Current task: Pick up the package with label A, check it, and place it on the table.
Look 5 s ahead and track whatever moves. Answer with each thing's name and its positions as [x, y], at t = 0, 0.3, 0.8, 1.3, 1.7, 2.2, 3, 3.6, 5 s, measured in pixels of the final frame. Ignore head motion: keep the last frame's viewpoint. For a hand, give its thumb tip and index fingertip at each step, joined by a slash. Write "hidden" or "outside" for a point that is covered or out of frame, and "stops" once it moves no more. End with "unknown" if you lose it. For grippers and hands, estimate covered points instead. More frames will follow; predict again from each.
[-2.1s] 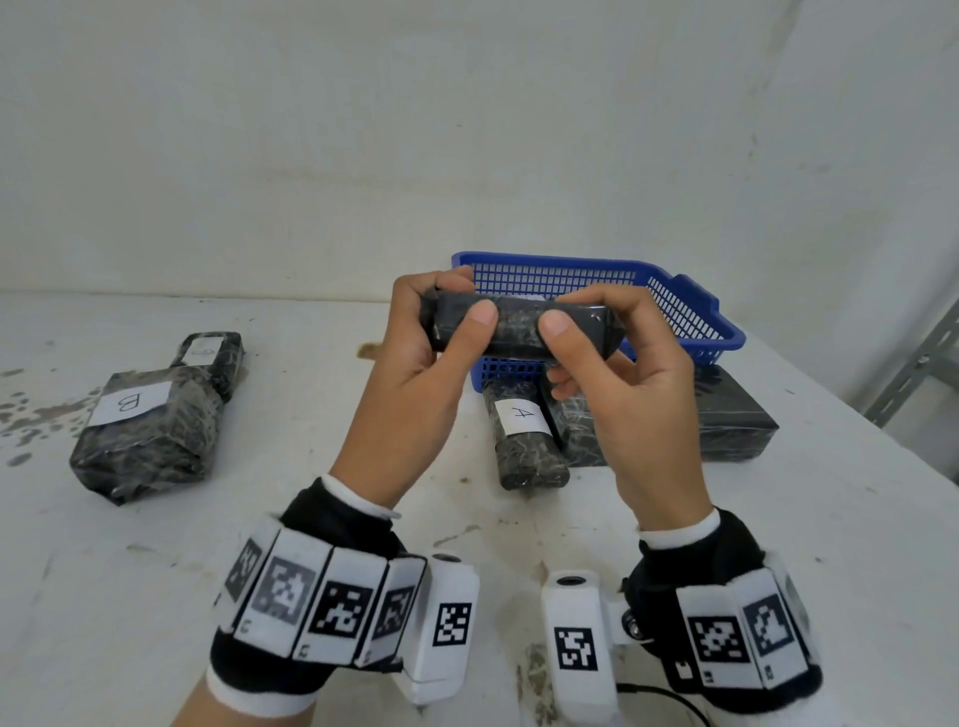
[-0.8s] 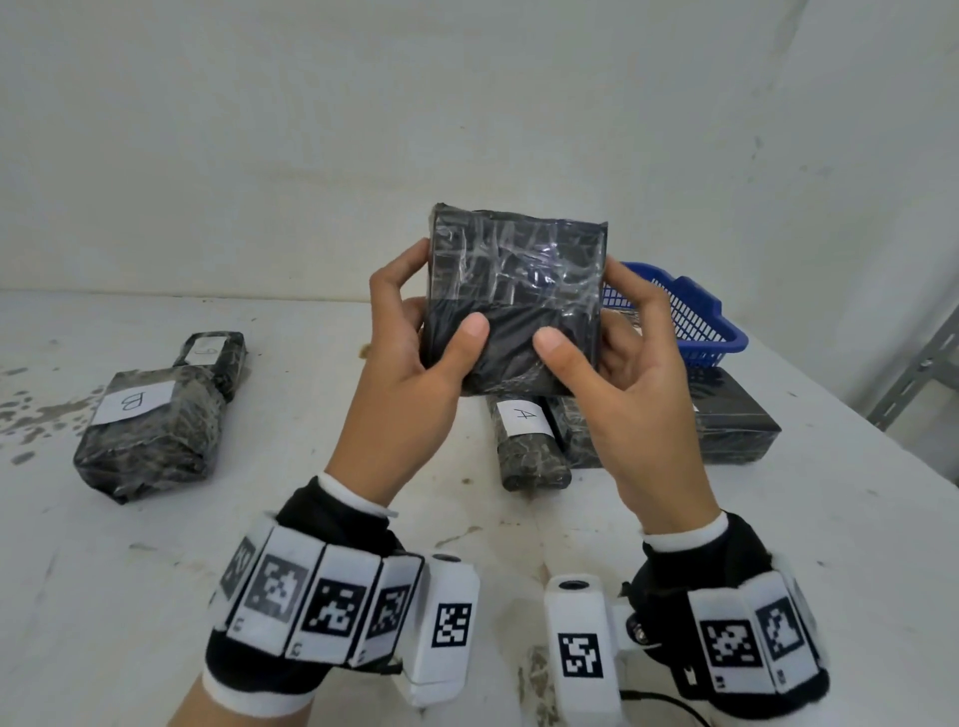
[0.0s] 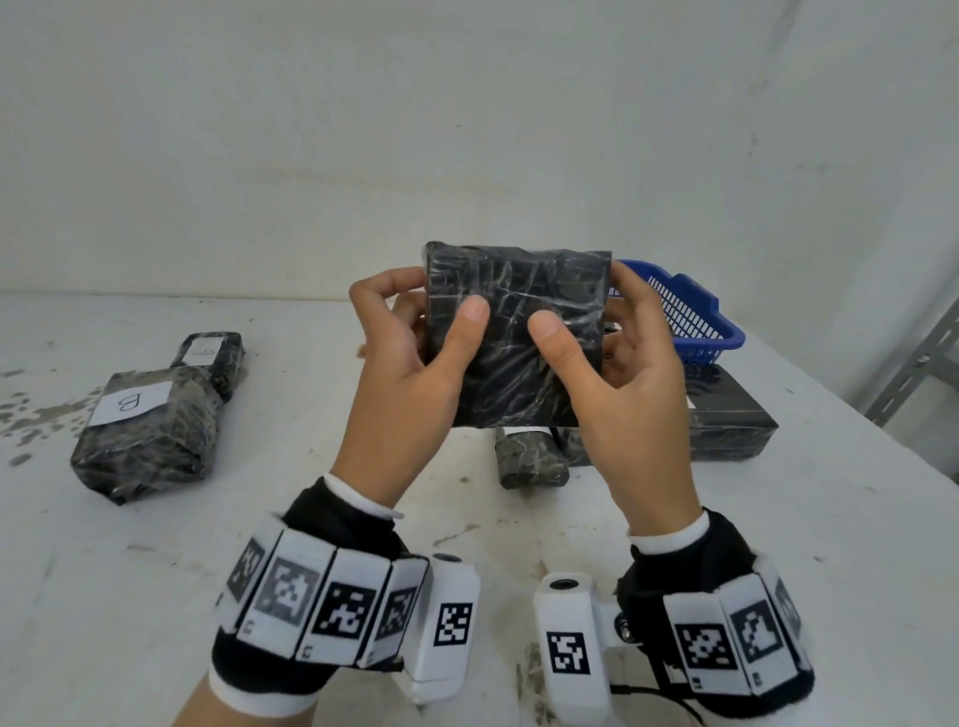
square black wrapped package labeled A: [517, 333] [511, 336] [498, 320] [509, 319] [518, 319] [516, 296] [514, 355] [483, 346] [529, 318]
left hand: [479, 300]/[436, 270] [475, 272]/[446, 219] [456, 284]/[448, 248] [482, 292]/[473, 277] [483, 302]/[487, 289] [500, 322]/[444, 261] [477, 298]/[469, 274] [439, 273]/[416, 246] [459, 300]/[456, 279]
right hand: [545, 323]/[589, 258] [558, 308]/[584, 256] [549, 312]/[572, 270] [551, 307]/[560, 297] [562, 312]/[571, 304] [538, 335]/[620, 232] [551, 328]/[594, 303] [535, 321]/[528, 317] [556, 322]/[566, 281]

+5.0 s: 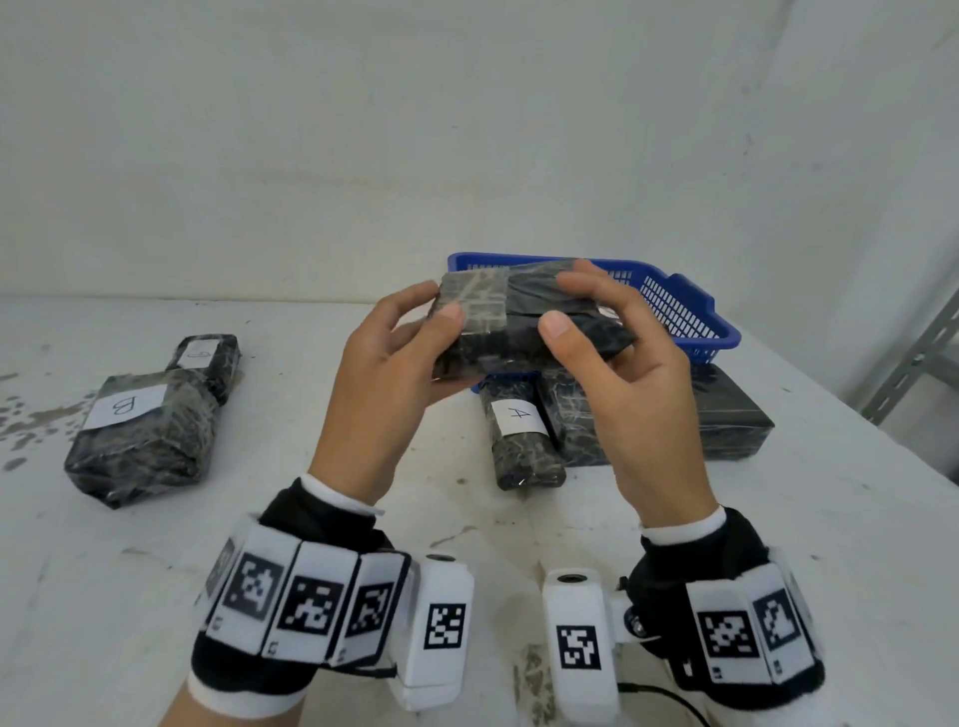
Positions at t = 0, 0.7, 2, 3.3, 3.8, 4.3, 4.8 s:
square black wrapped package labeled A: [524, 319] [516, 295] [516, 326] [509, 319] [518, 324] [508, 287] [499, 316]
left hand: [454, 302]/[451, 280] [474, 316]/[448, 275] [473, 310]/[439, 260] [453, 296]/[468, 266] [462, 270]/[475, 268] [472, 308]/[431, 249] [475, 312]/[432, 246]
right hand: [551, 323]/[561, 282] [544, 336]/[588, 256] [552, 322]/[585, 275] [581, 308]/[568, 297] [532, 334]/[564, 301] [542, 341]/[596, 247] [532, 335]/[573, 259]

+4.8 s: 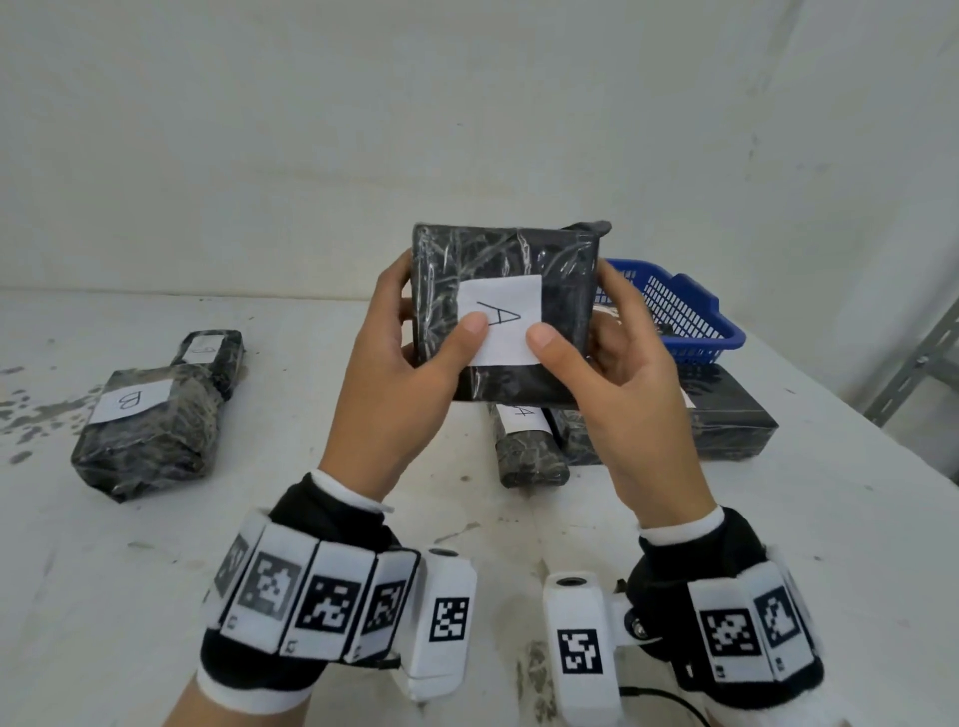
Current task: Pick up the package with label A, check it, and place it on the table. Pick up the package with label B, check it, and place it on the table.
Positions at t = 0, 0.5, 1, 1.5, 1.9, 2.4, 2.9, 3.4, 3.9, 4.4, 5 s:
square black wrapped package labeled A: [505, 313] [503, 335] [532, 377] [527, 323] [504, 353] [551, 341] [711, 460] [771, 501] [749, 504] [780, 505] [780, 505]
thick black wrapped package labeled B: [145, 429] [145, 429] [145, 429] [145, 429] [145, 429] [145, 429] [145, 429] [145, 429] [145, 429] [145, 429] [121, 412]
left hand: [481, 310]/[439, 243] [458, 295]/[437, 255] [488, 310]/[461, 313] [465, 298]/[464, 268] [470, 296]/[456, 285] [511, 314]/[489, 295] [669, 458]/[649, 463] [707, 478]/[704, 480] [643, 468]/[653, 478] [269, 327]/[246, 322] [200, 383]/[67, 404]
right hand: [538, 333]/[580, 257] [558, 320]/[576, 263] [579, 304]/[576, 277] [567, 316]/[607, 256] [564, 318]/[584, 264] [597, 324]/[617, 294] [748, 426]/[750, 440] [818, 490]/[817, 495] [789, 479]/[800, 494] [574, 416]/[568, 414] [385, 442]/[396, 440]

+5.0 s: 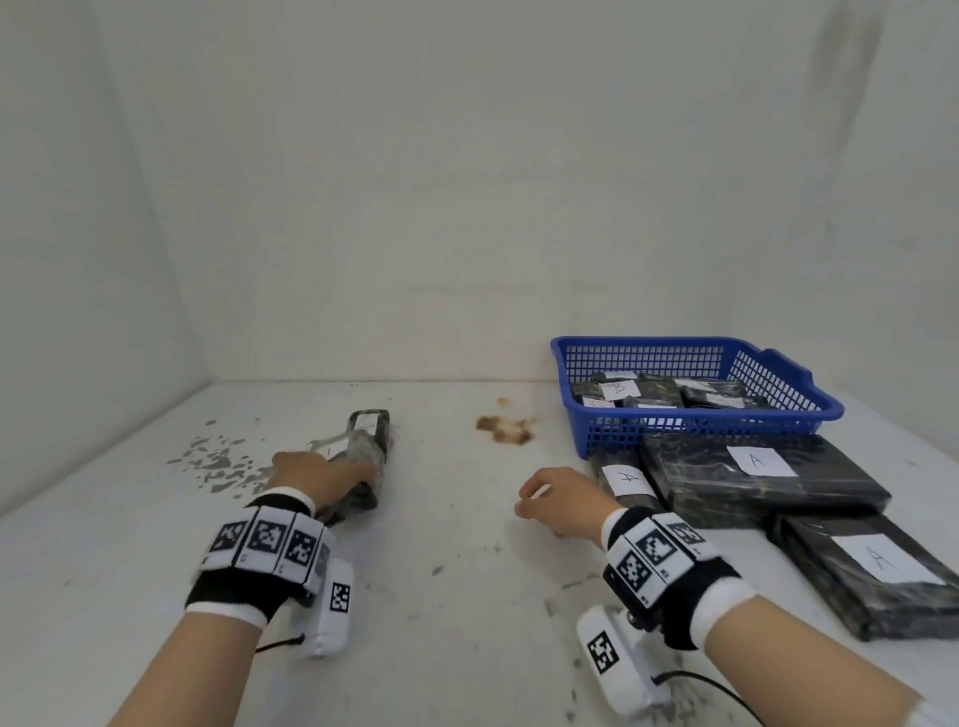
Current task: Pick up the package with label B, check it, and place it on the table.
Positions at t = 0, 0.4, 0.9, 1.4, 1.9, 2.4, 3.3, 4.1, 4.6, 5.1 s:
thick black wrapped package labeled B: [345, 471] [484, 396] [625, 372] [605, 381] [607, 384] [601, 391] [602, 399] stops
left hand: [383, 451]/[291, 466] [469, 435]/[439, 360] [567, 384]/[543, 328] [568, 381]/[532, 343] [580, 392]/[541, 349] [561, 385]/[536, 360] [581, 388]/[535, 350] [584, 400]/[561, 358] [556, 385]/[559, 372] [578, 388]/[542, 354]
right hand: [514, 501]/[521, 500] [558, 413]/[548, 421] [666, 377]/[668, 323] [632, 394]/[642, 347] [620, 398]/[644, 349] [621, 395]/[640, 353] [622, 394]/[631, 364] [616, 414]/[629, 364] [636, 386]/[625, 375] [613, 417]/[633, 358]

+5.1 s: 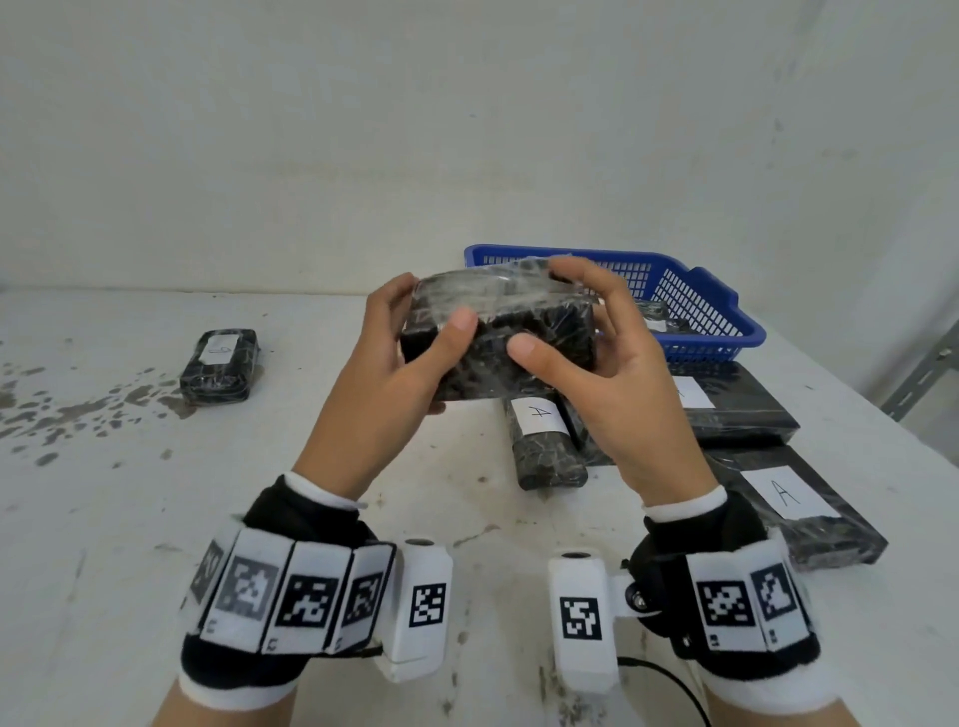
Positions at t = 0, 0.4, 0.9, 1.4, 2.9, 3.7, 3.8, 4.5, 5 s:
thick black wrapped package labeled B: [499, 330] [509, 316] [498, 325] [496, 348] [512, 314] [504, 346] [506, 350] [496, 307] [503, 316]
left hand: [471, 306]/[431, 258] [480, 310]/[425, 243] [467, 305]/[434, 256] [462, 309]/[447, 295] [486, 319]/[445, 240] [470, 315]/[449, 291] [479, 322]/[447, 291] [463, 288]/[417, 253] [478, 314]/[431, 250]
right hand: [520, 348]/[552, 266] [538, 322]/[577, 234] [524, 318]/[555, 263] [539, 303]/[527, 304] [532, 339]/[565, 265] [553, 305]/[553, 292] [532, 311]/[551, 295] [542, 315]/[582, 242] [541, 321]/[571, 262]

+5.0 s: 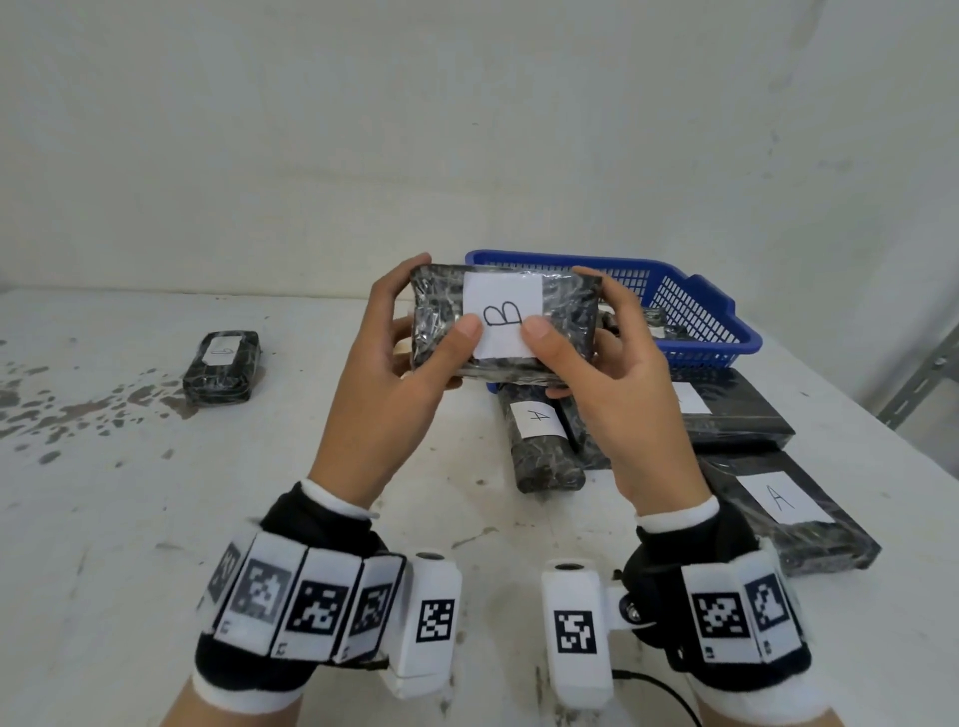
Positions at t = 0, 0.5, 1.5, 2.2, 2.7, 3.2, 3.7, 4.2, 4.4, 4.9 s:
thick black wrapped package labeled B: [503, 321] [495, 352] [503, 327] [503, 358] [502, 341] [499, 345] [492, 363] [492, 327] [493, 335] [499, 354]
left hand: [479, 318]/[433, 256] [457, 312]/[436, 290] [468, 317]/[441, 278] [469, 317]/[461, 296] [467, 311]/[431, 271] [449, 320]/[430, 285] [482, 324]/[449, 280] [457, 312]/[413, 251] [460, 319]/[435, 277] [475, 321]/[440, 297]
right hand: [540, 326]/[570, 269] [562, 316]/[551, 319] [542, 335]/[574, 265] [540, 320]/[546, 314] [516, 358]/[571, 257] [537, 327]/[550, 272] [525, 347]/[526, 324] [535, 332]/[554, 265] [535, 324]/[549, 276] [545, 329]/[546, 318]

